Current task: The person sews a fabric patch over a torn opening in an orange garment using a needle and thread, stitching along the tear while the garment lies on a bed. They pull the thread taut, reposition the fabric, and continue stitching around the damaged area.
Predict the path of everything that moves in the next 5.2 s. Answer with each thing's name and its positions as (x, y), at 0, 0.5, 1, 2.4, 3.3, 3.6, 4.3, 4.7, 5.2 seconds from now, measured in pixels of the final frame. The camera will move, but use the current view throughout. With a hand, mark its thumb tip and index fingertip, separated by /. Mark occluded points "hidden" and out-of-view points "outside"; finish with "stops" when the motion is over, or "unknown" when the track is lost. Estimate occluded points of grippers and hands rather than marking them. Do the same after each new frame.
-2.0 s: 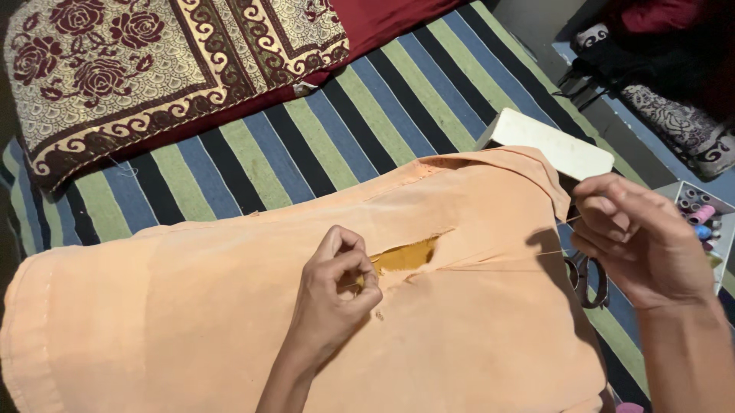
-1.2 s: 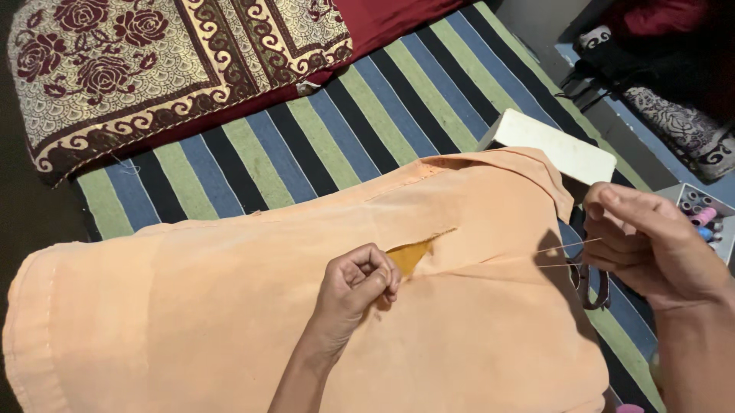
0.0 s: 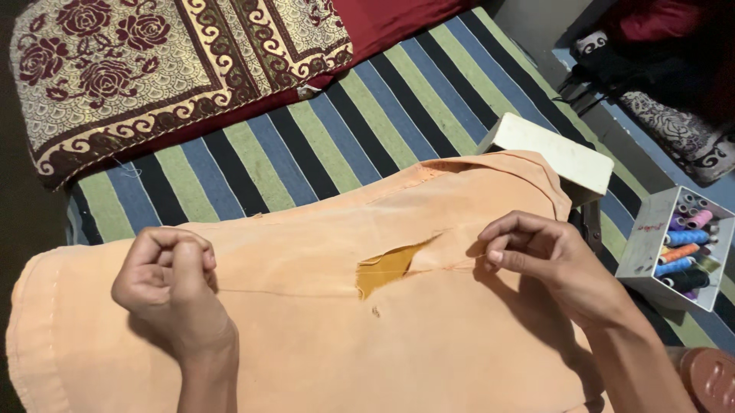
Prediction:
sewing needle with orange thread: hidden hidden hidden (349, 310) (379, 297) (356, 301) (340, 303) (342, 303) (346, 304)
left hand: (189, 244)/(198, 247) (360, 286)/(367, 262) (417, 281)/(416, 275) (318, 269)/(318, 273) (377, 263)/(379, 266) (351, 259)/(349, 262) (279, 264)/(276, 272) (371, 280)/(378, 267) (422, 293)/(423, 289)
right hand: (491, 255)/(483, 243) (490, 255)/(483, 247) (493, 255)/(484, 247) (496, 254)/(479, 237) (500, 236)/(485, 232) (492, 240)/(473, 234) (470, 265)/(462, 243) (463, 266)/(456, 249) (474, 262)/(465, 251)

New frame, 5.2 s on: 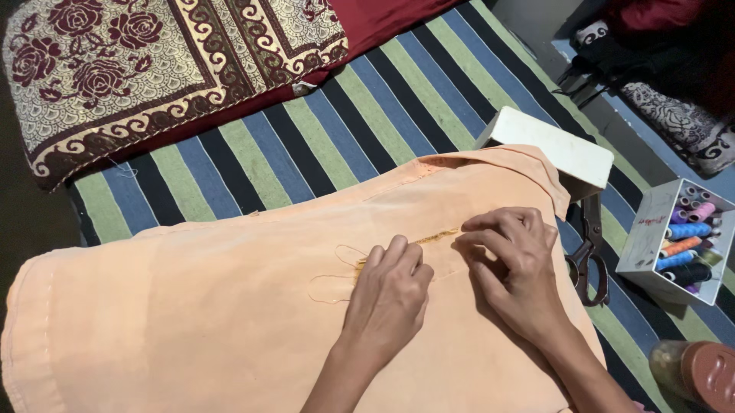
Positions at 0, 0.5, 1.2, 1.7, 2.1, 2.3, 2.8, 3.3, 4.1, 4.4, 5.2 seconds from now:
orange garment: (326, 299) (326, 299) (326, 299) (326, 299) (325, 299) (325, 298) (325, 298) (323, 300) (319, 298) (319, 299) (344, 297)
left hand: (420, 289)/(420, 285) (406, 289)/(403, 278) (260, 275)/(252, 273) (380, 261)/(387, 231) (456, 277)/(442, 273) (452, 273)/(428, 274) (446, 279)/(431, 279) (411, 288)/(397, 280) (390, 230)/(372, 215) (516, 331)/(494, 303) (545, 329)/(537, 326)
right hand: (472, 257)/(462, 246) (473, 252)/(466, 243) (474, 251)/(466, 245) (473, 249)/(470, 236) (476, 251)/(473, 233) (474, 251)/(470, 233) (472, 250)/(470, 234) (475, 250)/(476, 233) (543, 195)/(565, 206) (545, 209)/(555, 233) (597, 184)/(610, 205)

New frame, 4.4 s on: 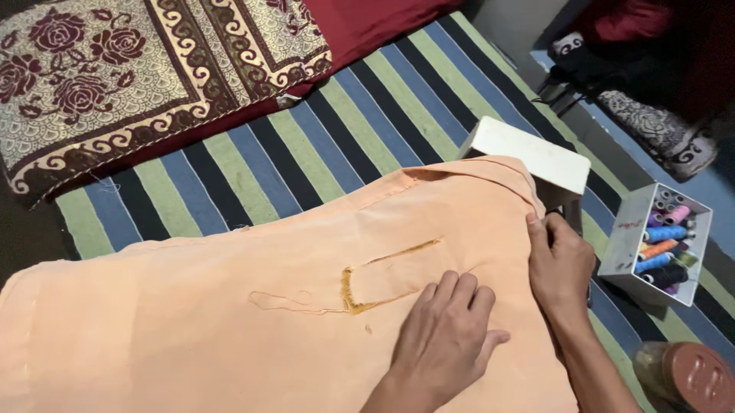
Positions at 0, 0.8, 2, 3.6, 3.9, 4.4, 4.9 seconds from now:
orange garment: (312, 307) (338, 305) (327, 305) (320, 308) stops
sewing needle with orange thread: (335, 311) (335, 311) (360, 298) (104, 264) (72, 275) (16, 296) outside
left hand: (507, 336)/(485, 308) (536, 333)/(528, 331) (400, 289)/(396, 294) (87, 263)/(94, 271) (25, 264)/(35, 274) unknown
right hand: (535, 214)/(545, 239) (584, 190)/(598, 210) (448, 308)/(452, 278) (461, 236)/(444, 237) (459, 252)/(445, 240) (437, 268)/(430, 253) (414, 289)/(414, 278)

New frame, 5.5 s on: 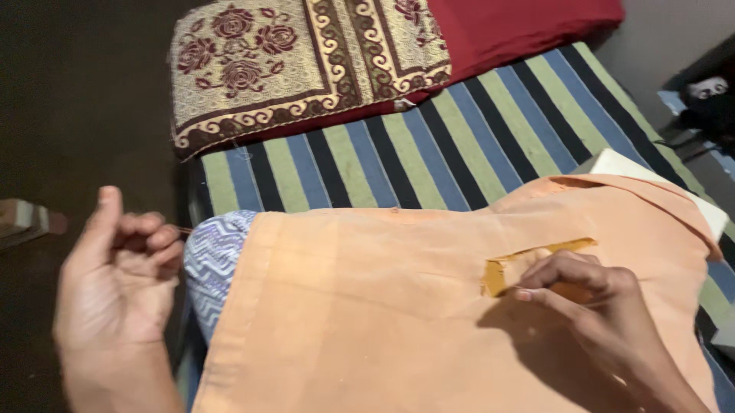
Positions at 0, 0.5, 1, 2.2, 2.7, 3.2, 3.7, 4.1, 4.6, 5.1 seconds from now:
orange garment: (450, 307) (453, 304) (452, 299) (452, 299) (452, 299) (452, 299) (452, 299) (456, 263) (458, 263) (466, 261)
sewing needle with orange thread: (186, 229) (180, 198) (171, 200) (132, 221) (305, 192) (448, 224) (550, 247) (613, 261) (602, 259) (581, 257)
left hand: (115, 193)/(127, 221) (139, 196)/(130, 179) (134, 195)/(113, 178) (127, 220)/(104, 193) (301, 191)/(293, 151) (565, 233)/(563, 208) (532, 284)/(532, 264) (529, 269)/(521, 273) (542, 282)/(529, 280) (560, 284)/(540, 277)
right hand: (525, 295)/(527, 292) (529, 277)/(532, 284) (377, 242)/(388, 250) (126, 231)/(143, 214) (321, 196)/(332, 198) unknown

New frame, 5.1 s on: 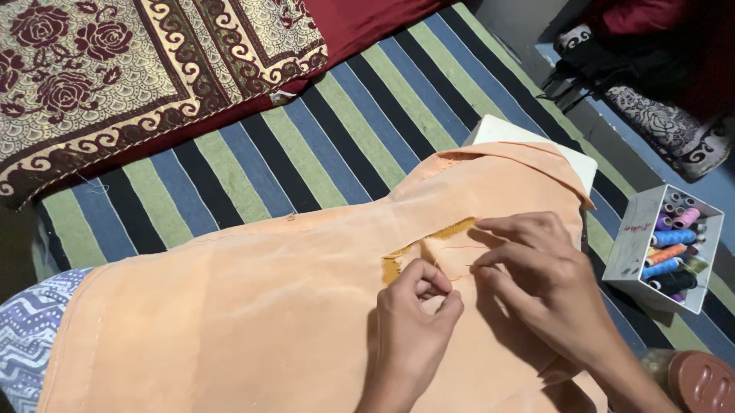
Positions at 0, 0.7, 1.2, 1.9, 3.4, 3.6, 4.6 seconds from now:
sewing needle with orange thread: (472, 266) (570, 261) (491, 268) (503, 265) (486, 259) (462, 268) (457, 273)
left hand: (458, 296)/(439, 291) (452, 278)/(428, 251) (440, 274)/(411, 231) (434, 263)/(412, 245) (444, 259)/(450, 253) (437, 258)/(445, 251) (447, 267)/(438, 259)
right hand: (490, 273)/(484, 262) (584, 261)/(573, 267) (512, 283)/(502, 265) (525, 283)/(518, 270) (509, 273)/(500, 254) (483, 277)/(480, 264) (477, 282)/(471, 266)

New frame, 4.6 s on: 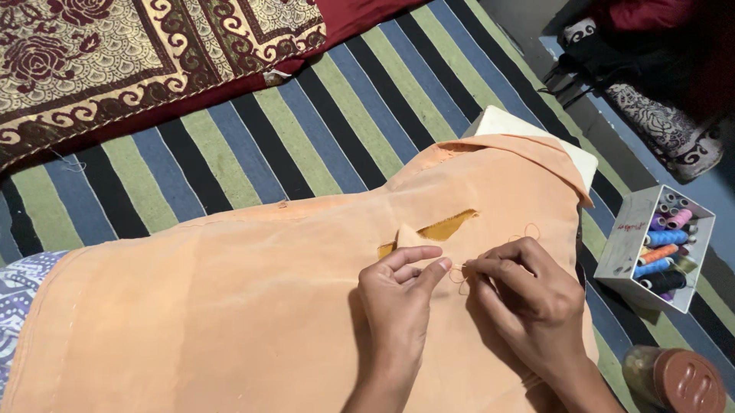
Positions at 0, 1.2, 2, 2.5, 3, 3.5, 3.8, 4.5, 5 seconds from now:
left hand: (448, 261)/(438, 252) (443, 265)/(433, 256) (444, 269)/(441, 254) (441, 271)/(442, 259) (432, 268)/(436, 259) (451, 278)/(443, 259) (459, 276)/(439, 260) (453, 274)/(427, 253) (450, 270)/(430, 254)
right hand: (478, 277)/(473, 261) (469, 281)/(467, 267) (473, 273)/(470, 259) (458, 291)/(455, 265) (493, 267)/(492, 253) (486, 280)/(484, 264) (470, 275)/(477, 261) stops

